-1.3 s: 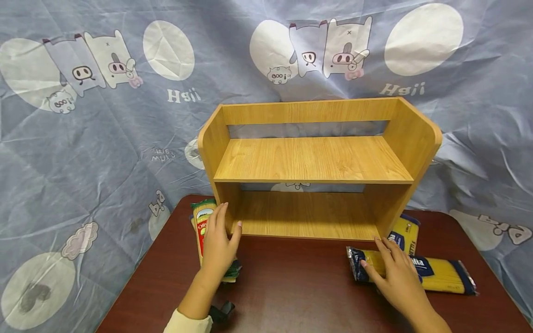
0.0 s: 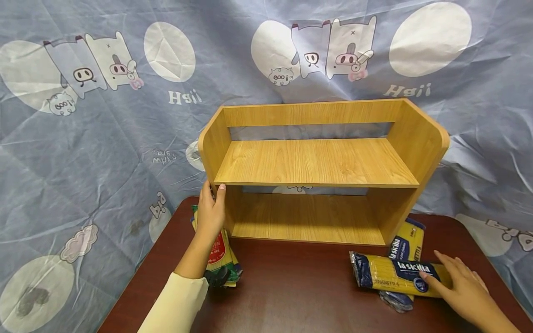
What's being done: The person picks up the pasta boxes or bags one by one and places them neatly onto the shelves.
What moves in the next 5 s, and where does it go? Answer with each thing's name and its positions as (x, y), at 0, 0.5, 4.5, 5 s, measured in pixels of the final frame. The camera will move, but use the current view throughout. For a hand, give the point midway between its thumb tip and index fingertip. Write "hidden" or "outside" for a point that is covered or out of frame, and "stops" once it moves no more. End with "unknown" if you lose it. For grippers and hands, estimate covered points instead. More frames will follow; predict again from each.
right hand: (437, 261) (440, 274) unknown

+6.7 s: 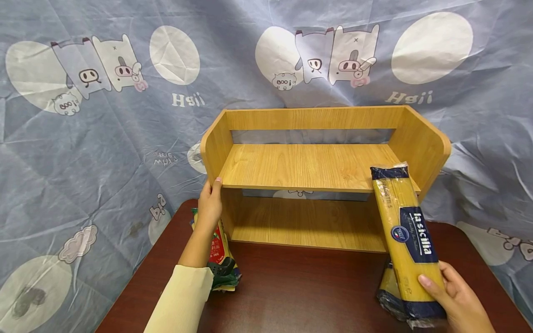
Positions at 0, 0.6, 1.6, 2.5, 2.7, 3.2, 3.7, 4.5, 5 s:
yellow and navy La Sicilia spaghetti bag with round seal: (407, 241) (407, 224) (408, 197) (403, 188) (403, 189) (402, 186) (398, 177) stops
right hand: (427, 271) (437, 257) (447, 227) (449, 219) (442, 225) (436, 215) (428, 202) (428, 200) (435, 217)

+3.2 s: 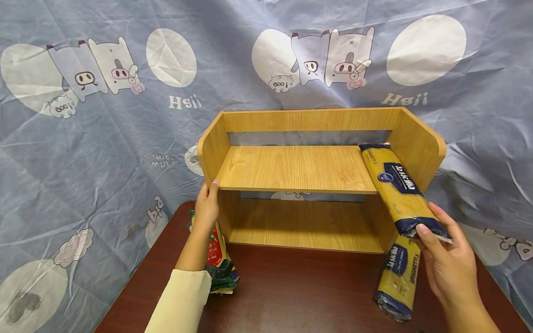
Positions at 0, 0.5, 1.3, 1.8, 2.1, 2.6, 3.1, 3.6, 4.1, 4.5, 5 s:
yellow and navy La Sicilia spaghetti bag with round seal: (399, 187) (395, 178) stops
right hand: (431, 216) (424, 203) (424, 201) (430, 218) (429, 230) (425, 251) (422, 266) (415, 279) (413, 286) (407, 290) (412, 286)

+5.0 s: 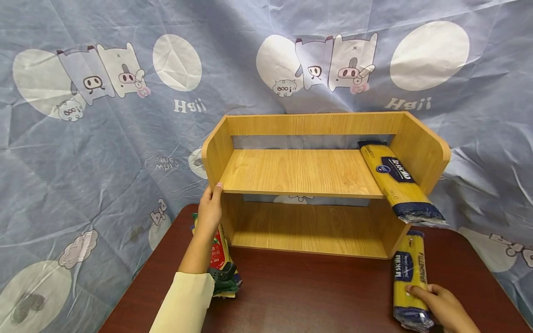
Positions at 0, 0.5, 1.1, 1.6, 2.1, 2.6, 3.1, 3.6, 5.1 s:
yellow and navy La Sicilia Spaghetti 5 bag: (411, 276) (416, 277) (421, 275) (430, 271) (439, 266) (450, 260) (467, 252) hidden (395, 242)
right hand: (416, 292) (419, 289) (427, 287) unknown

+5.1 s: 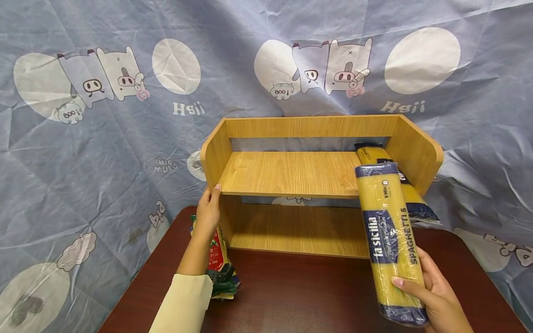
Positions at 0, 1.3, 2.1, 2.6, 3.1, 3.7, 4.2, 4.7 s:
yellow and navy La Sicilia Spaghetti 5 bag: (390, 240) (371, 229) (371, 215) (371, 209) (370, 204) (367, 202) (364, 194) (360, 187)
right hand: (405, 260) (384, 242) (388, 228) unknown

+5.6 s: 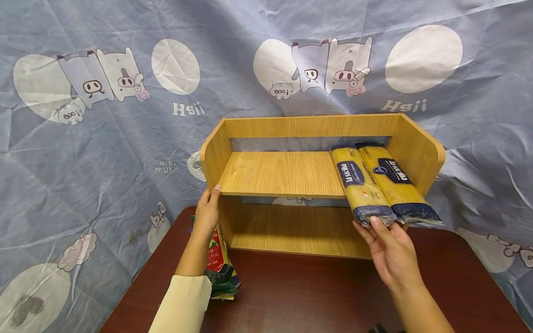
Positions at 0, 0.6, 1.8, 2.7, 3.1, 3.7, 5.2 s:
left hand: (224, 183) (224, 183) (213, 220) (206, 255) (211, 262) (214, 265) (210, 259)
right hand: (381, 211) (378, 205) (411, 201) (439, 153) (430, 150) (435, 153) (437, 153)

